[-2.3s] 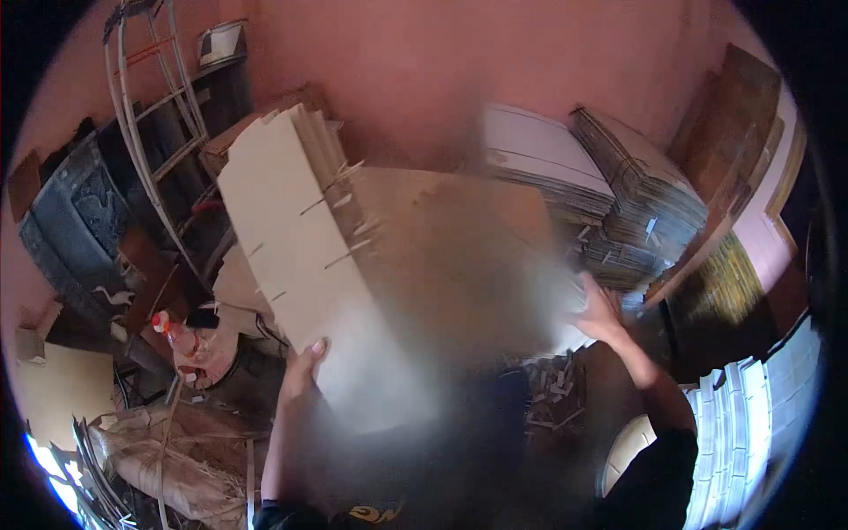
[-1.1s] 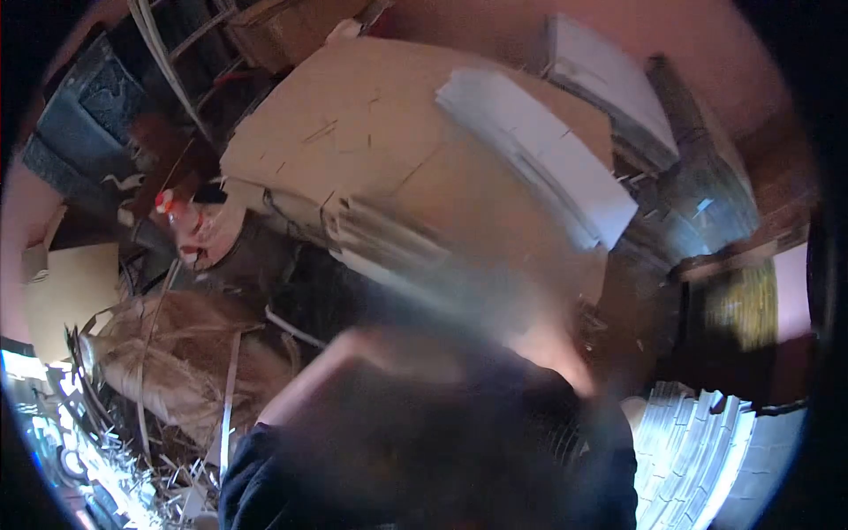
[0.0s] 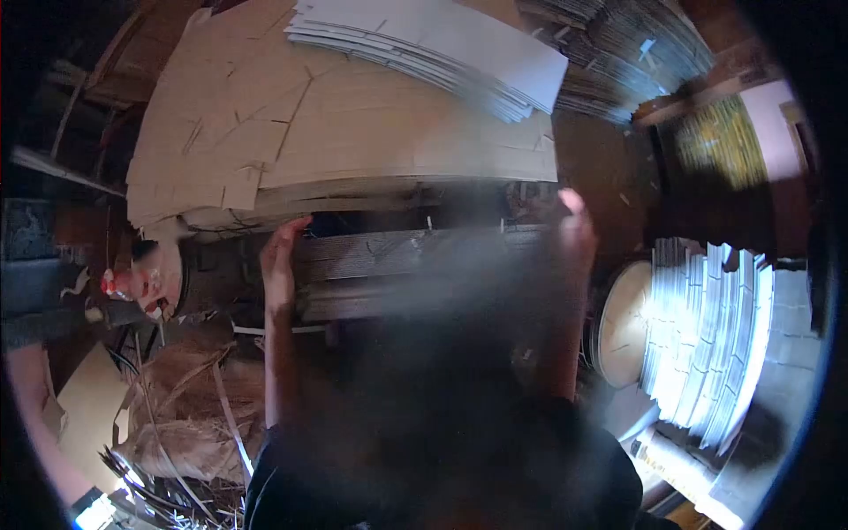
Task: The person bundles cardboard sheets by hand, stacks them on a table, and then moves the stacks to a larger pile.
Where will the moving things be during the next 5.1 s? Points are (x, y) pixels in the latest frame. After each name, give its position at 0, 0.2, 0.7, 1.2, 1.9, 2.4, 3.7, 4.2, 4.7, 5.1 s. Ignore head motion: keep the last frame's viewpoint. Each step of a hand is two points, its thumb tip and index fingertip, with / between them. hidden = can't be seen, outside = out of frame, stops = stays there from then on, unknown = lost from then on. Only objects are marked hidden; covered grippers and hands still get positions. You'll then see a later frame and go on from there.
stack of white die-cut cardboard sheets: (431, 262) (427, 269) (418, 267) (422, 269) (414, 241) (430, 241) (428, 248) stops
left hand: (286, 230)/(306, 222) (288, 226)/(308, 217) (282, 230)/(299, 216) (302, 217)/(303, 219) (295, 228)/(307, 216) (321, 242)/(316, 227) (319, 241)/(316, 237) stops
right hand: (565, 210)/(553, 192) (596, 223)/(570, 203) (558, 212)/(510, 208) (507, 335)/(498, 306) (537, 225)/(560, 195) (538, 199)/(557, 174) (504, 225)/(504, 217) (497, 223)/(515, 216) (505, 264)/(508, 250) (523, 223)/(528, 223)

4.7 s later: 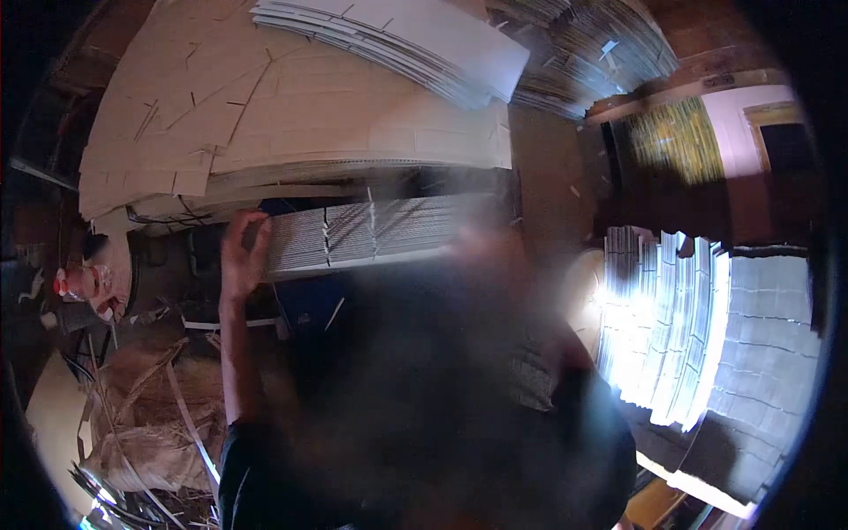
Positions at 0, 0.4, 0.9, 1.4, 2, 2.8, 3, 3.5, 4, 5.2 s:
stack of white die-cut cardboard sheets: (378, 232) (376, 230) (377, 233) (369, 235) (371, 231) (367, 237) (371, 234) (378, 234) (371, 239) (377, 277)
right hand: (460, 248)/(462, 235) (478, 208)/(482, 208) (474, 219)/(476, 219) (451, 207)/(469, 172) (523, 189)/(479, 178) (370, 237)/(370, 217) (372, 214)/(379, 212) (245, 399)/(230, 376) (367, 244)/(374, 229) (366, 260)/(387, 217)

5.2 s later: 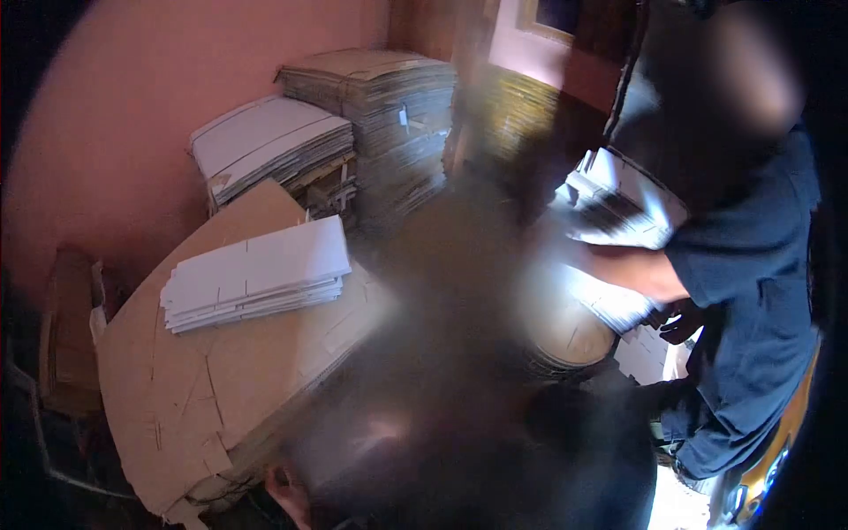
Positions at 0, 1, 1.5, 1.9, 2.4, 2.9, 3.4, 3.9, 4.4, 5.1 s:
stack of white die-cut cardboard sheets: (384, 444) (344, 419) (331, 461) (356, 434) (343, 449) (354, 423) (377, 450) (378, 445) (377, 454) (328, 439)
left hand: (285, 466)/(281, 460) (290, 463)/(287, 460) (285, 463)/(281, 461) (293, 459)/(286, 454) (289, 463)/(285, 457) (285, 463)/(284, 461) (291, 472)/(290, 475) (315, 482)/(299, 477) (320, 488)/(317, 481) (286, 468)/(262, 462)
right hand: (356, 443)/(346, 408) (344, 462)/(324, 438) (317, 439)/(317, 438) outside (342, 470)/(304, 442) (363, 453)/(325, 403) (414, 469)/(389, 442) (363, 434)/(349, 405) (442, 364)/(430, 331) (495, 277)/(481, 239)

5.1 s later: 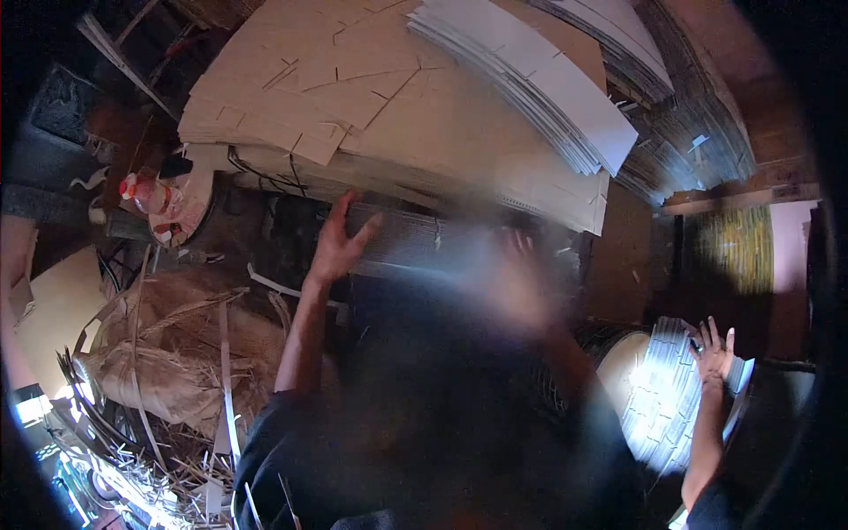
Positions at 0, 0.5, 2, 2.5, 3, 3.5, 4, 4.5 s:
stack of white die-cut cardboard sheets: (453, 249) (471, 253) (482, 260) (481, 257) (481, 260) (487, 253) (485, 255) (476, 262)
left hand: (378, 224)/(357, 193) (381, 217)/(364, 197) (388, 221)/(375, 213) (395, 218)/(383, 211) (384, 219)/(372, 211) stops
right hand: (675, 326)/(693, 295) (627, 270)/(611, 259) (557, 255)/(561, 255) (554, 275)/(550, 266) (591, 333)/(592, 336) (546, 239)/(553, 245) (553, 247)/(557, 245) (562, 211)/(555, 208)

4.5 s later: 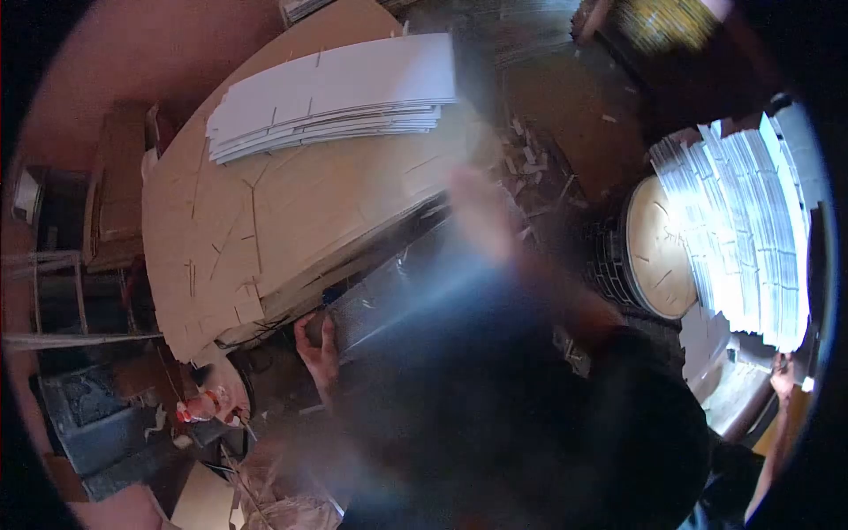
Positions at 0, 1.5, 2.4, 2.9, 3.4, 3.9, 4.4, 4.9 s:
stack of white die-cut cardboard sheets: (424, 281) (418, 271) (407, 296) (403, 298) (402, 303) (406, 299) (411, 282) (407, 288)
left hand: (329, 319)/(320, 317) (325, 321)/(317, 319) (417, 312)/(368, 277) (413, 307)/(366, 274) (418, 307)/(366, 275) (424, 310)/(373, 277) (419, 293)/(370, 258) (427, 306)/(368, 272)
right hand: (433, 189)/(432, 188) (334, 354)/(326, 323) (407, 309)/(399, 257) (400, 294)/(395, 282) (383, 269)/(387, 257) (397, 288)/(417, 283) (423, 322)/(427, 304) (342, 326)/(341, 292)

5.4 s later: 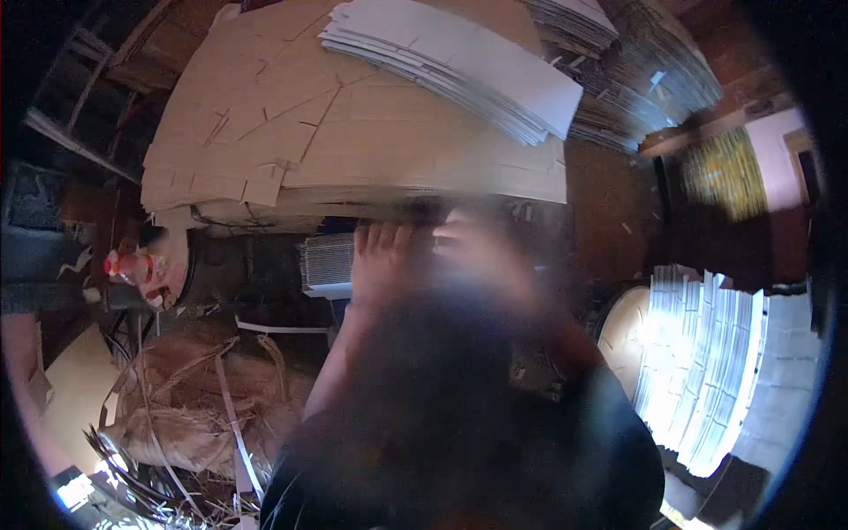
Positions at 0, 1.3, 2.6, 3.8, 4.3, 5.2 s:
stack of white die-cut cardboard sheets: (424, 261) (436, 263) (423, 257) (741, 281) (746, 382) (728, 375)
left hand: (435, 277)/(403, 222) (438, 289)/(408, 237) (401, 285)/(375, 234) (508, 270)/(476, 259) (465, 220)/(451, 223) (360, 218)/(355, 222)
right hand: (439, 250)/(437, 232) (321, 276)/(321, 285) (331, 224)/(329, 218) (746, 308)/(753, 302) (766, 402)/(756, 396) (745, 334)/(740, 334)

